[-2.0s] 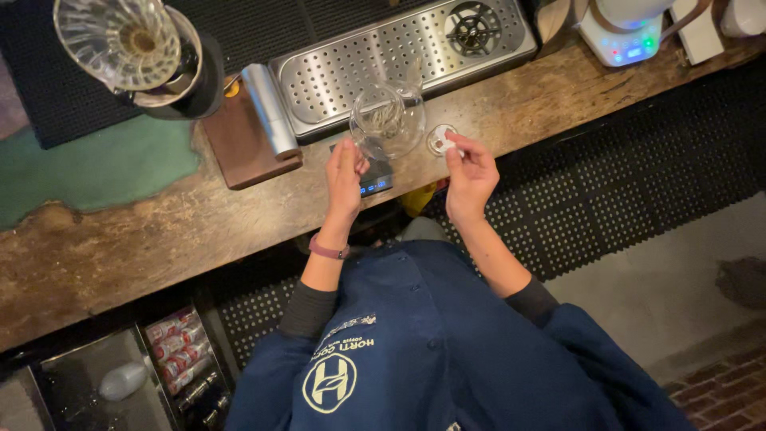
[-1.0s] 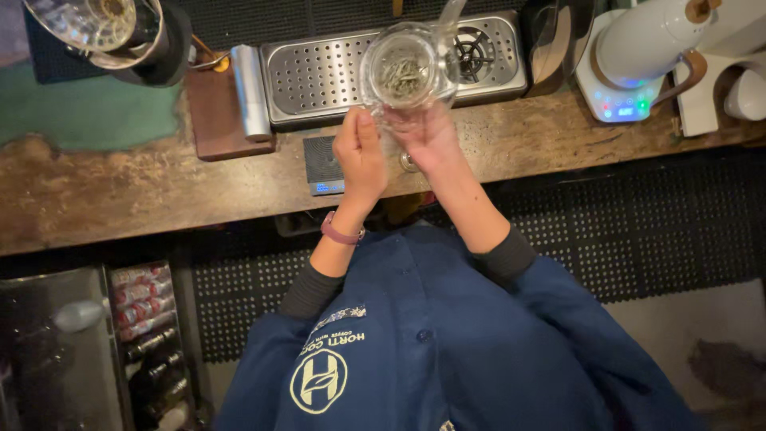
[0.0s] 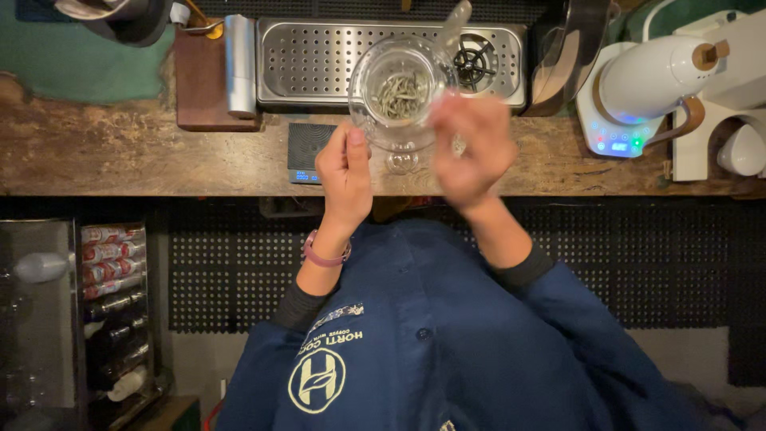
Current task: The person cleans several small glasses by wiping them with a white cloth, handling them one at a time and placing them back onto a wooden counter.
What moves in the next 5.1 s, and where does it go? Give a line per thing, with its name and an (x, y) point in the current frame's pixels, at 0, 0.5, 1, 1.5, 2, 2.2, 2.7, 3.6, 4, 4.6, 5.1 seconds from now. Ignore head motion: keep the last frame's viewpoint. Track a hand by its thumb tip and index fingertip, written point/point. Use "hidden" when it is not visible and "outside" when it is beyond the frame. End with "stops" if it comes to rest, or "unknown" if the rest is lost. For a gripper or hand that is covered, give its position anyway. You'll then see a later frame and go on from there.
glass teapot with tea leaves: (399, 90) (399, 108) (390, 120) (397, 130) (397, 133) (393, 134) (371, 128) (370, 130) (374, 133) (380, 145) (372, 137)
small white cloth: (433, 110) (431, 122) (436, 151) (446, 140) (445, 143) (444, 134) (420, 154) (424, 148) (428, 141) (428, 164) (406, 178)
left hand: (356, 132)/(360, 152) (349, 137)/(350, 162) (338, 150)/(342, 174) (347, 166)/(353, 184) (353, 170)/(353, 187) (353, 172)/(357, 181) (339, 165)/(343, 181) (346, 168)/(342, 190) (345, 167)/(340, 192) (348, 172)/(345, 193) (340, 169)/(338, 192)
right hand: (442, 110)/(439, 105) (439, 133)/(432, 126) (434, 140)/(463, 125) (441, 142)/(473, 134) (442, 145)/(472, 138) (438, 143)/(468, 134) (419, 141)/(437, 132) (425, 143)/(436, 146) (428, 143)/(442, 142) (428, 151)/(440, 151) (415, 171)/(418, 167)

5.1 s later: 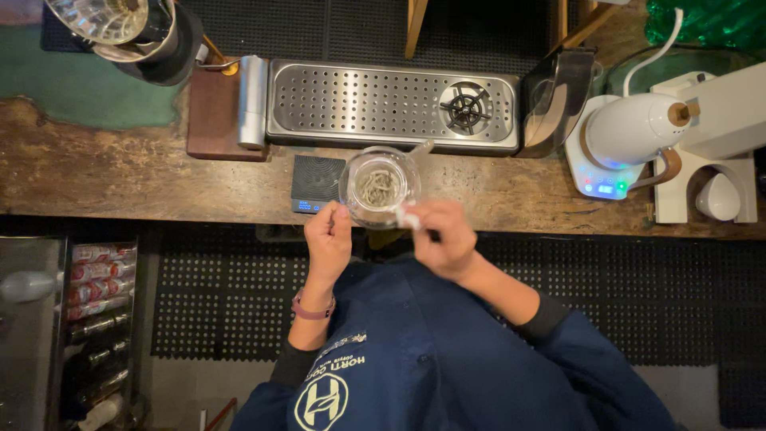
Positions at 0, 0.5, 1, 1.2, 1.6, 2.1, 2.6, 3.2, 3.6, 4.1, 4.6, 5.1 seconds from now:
glass teapot with tea leaves: (381, 187) (379, 180) (369, 168) (368, 161) (352, 155) (311, 166) (314, 175) stops
small glass teapot lid: hidden hidden (400, 194) (400, 194) (400, 194) (400, 194) (398, 192) (385, 210) (382, 225) (367, 223) (365, 217) (381, 220)
small white cloth: (407, 219) (414, 206) (355, 215) (358, 211) (358, 200) (430, 178) (424, 193) (412, 221) (452, 185) (375, 222) (376, 213) (390, 180)
left hand: (344, 206)/(341, 228) (342, 203)/(342, 223) (336, 194)/(339, 216) (336, 196)/(340, 219) (331, 187)/(334, 211) (296, 195)/(305, 207) (298, 209)/(290, 206) (376, 226)/(388, 179) (365, 241)/(399, 192) (366, 246)/(387, 193) (363, 238)/(385, 188) (371, 241)/(391, 191)
right hand: (415, 212)/(419, 211) (414, 196)/(415, 186) (370, 231)/(360, 223) (369, 230)/(361, 223) (362, 218)/(355, 211) (435, 181)/(429, 170) (395, 208)/(405, 178) (379, 237)/(381, 185) (457, 191)/(450, 168) (391, 222)/(384, 219) (389, 207)/(384, 204) (408, 184)/(407, 176)

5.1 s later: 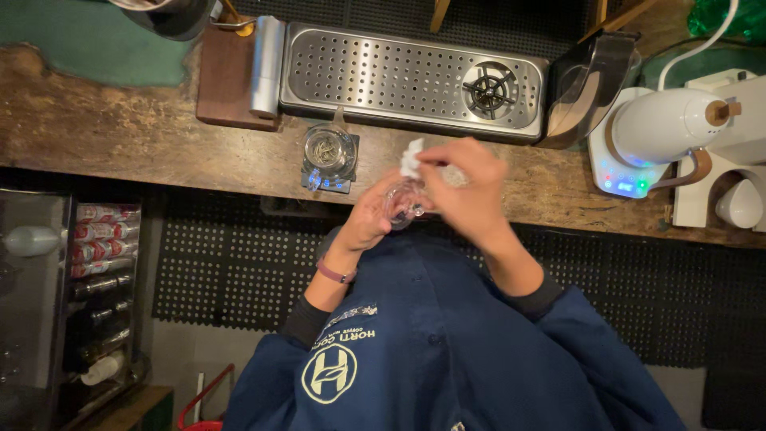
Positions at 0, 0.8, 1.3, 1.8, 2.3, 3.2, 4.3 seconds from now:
small glass teapot lid: (402, 201) (373, 178) (373, 189) (372, 191) (375, 196) stops
small white cloth: (412, 159) (383, 196) (398, 177) (395, 169) (373, 176) (373, 215) (390, 197)
left hand: (385, 222)/(408, 172) (338, 176)/(384, 155) (341, 179)/(382, 159) (344, 186)/(380, 156) (367, 200)/(380, 161) (346, 208)/(357, 162) (343, 202)/(359, 165)
right hand: (430, 165)/(430, 156) (391, 210)/(388, 209) (401, 196)/(395, 194) (403, 182)/(404, 182) (387, 192)/(381, 189) (385, 229)/(377, 229) (391, 203)/(387, 169)

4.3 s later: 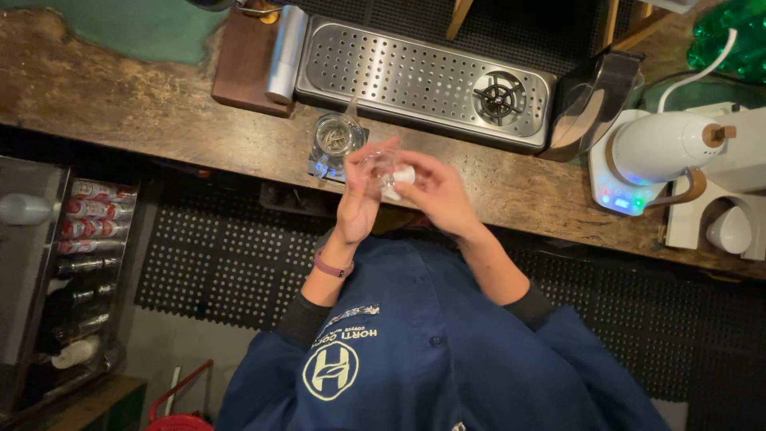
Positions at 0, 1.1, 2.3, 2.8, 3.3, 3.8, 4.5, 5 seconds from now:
small glass teapot lid: (381, 174) (376, 187) (408, 185) (408, 166) stops
small white cloth: (399, 181) (367, 189) (469, 212) (463, 315) (469, 316) (532, 270) (394, 292) hidden
left hand: (353, 177)/(372, 145) (347, 174)/(385, 163) (416, 200)/(417, 164) (409, 210)/(410, 180) (412, 269)/(418, 261) (401, 310)/(400, 303) (286, 384)/(283, 379) (152, 378)/(152, 373)
right hand: (399, 186)/(398, 154) (372, 192)/(372, 188) (476, 211)/(481, 211) (469, 314)/(473, 317) (477, 310)/(480, 311) (535, 257)/(528, 260) (371, 278)/(379, 282) (220, 304)/(218, 311)

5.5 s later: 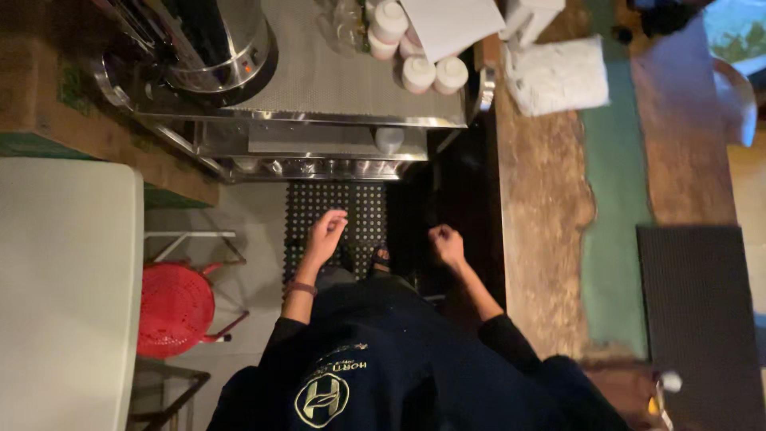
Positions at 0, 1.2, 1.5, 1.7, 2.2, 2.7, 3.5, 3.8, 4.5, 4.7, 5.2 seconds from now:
glass cup with colored handle: hidden outside outside outside outside (483, 47) (462, 280) (446, 372) (434, 360) (440, 347) (457, 315)
glass cup with colored handle: (349, 36) (345, 17) (345, 7) (345, 8) (340, 7) outside (482, 174) (468, 301) (452, 300) (456, 284) (462, 251)
left hand: (345, 221)/(345, 214) (369, 58)/(365, 63) (371, 58)/(356, 51) (372, 54)/(363, 47) (330, 38)/(335, 48) (436, 32)/(442, 50) (454, 223)/(457, 236) (426, 325)/(423, 326) (413, 314)/(426, 327) (421, 301)/(438, 316) (428, 274)/(427, 280)
right hand: (430, 227)/(430, 229) outside outside outside outside (498, 48)/(490, 28) (457, 287)/(497, 287) (438, 394)/(477, 377) (440, 384)/(467, 362) (443, 368)/(464, 349) (465, 335)/(487, 304)

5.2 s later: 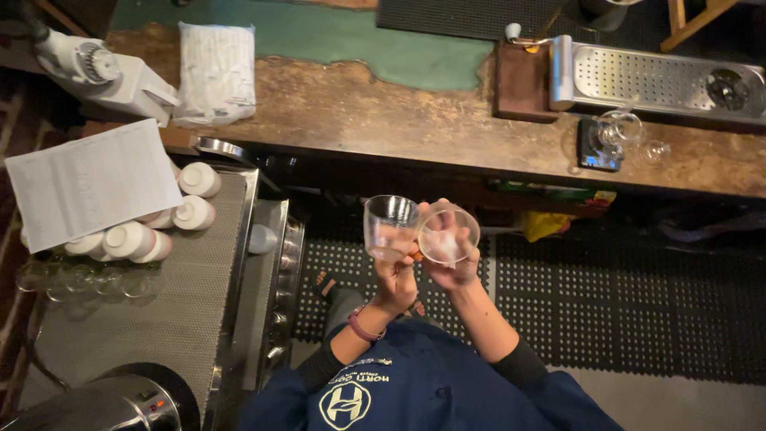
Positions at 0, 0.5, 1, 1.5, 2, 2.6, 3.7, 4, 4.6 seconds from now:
glass cup with colored handle: (448, 235) (278, 212) (123, 234) (22, 280) (25, 280) (25, 280) hidden hidden hidden
glass cup with colored handle: (391, 227) (229, 238) (123, 295) (127, 286) (130, 280) (121, 286) hidden hidden hidden
left hand: (408, 256)/(414, 256) (256, 244)/(265, 237) (151, 281)/(151, 280) (150, 272)/(149, 274) (156, 264)/(156, 269) (146, 282)/(156, 288) (388, 423)/(387, 426) (414, 422)/(410, 423) (290, 370)/(279, 376)
right hand: (467, 233)/(441, 204) (303, 201)/(287, 189) (127, 234)/(115, 212) (44, 289)/(4, 276) (32, 277)/(0, 249) (239, 265)/(238, 256) (399, 343)/(399, 329) (430, 342)/(432, 332) (268, 341)/(268, 338)

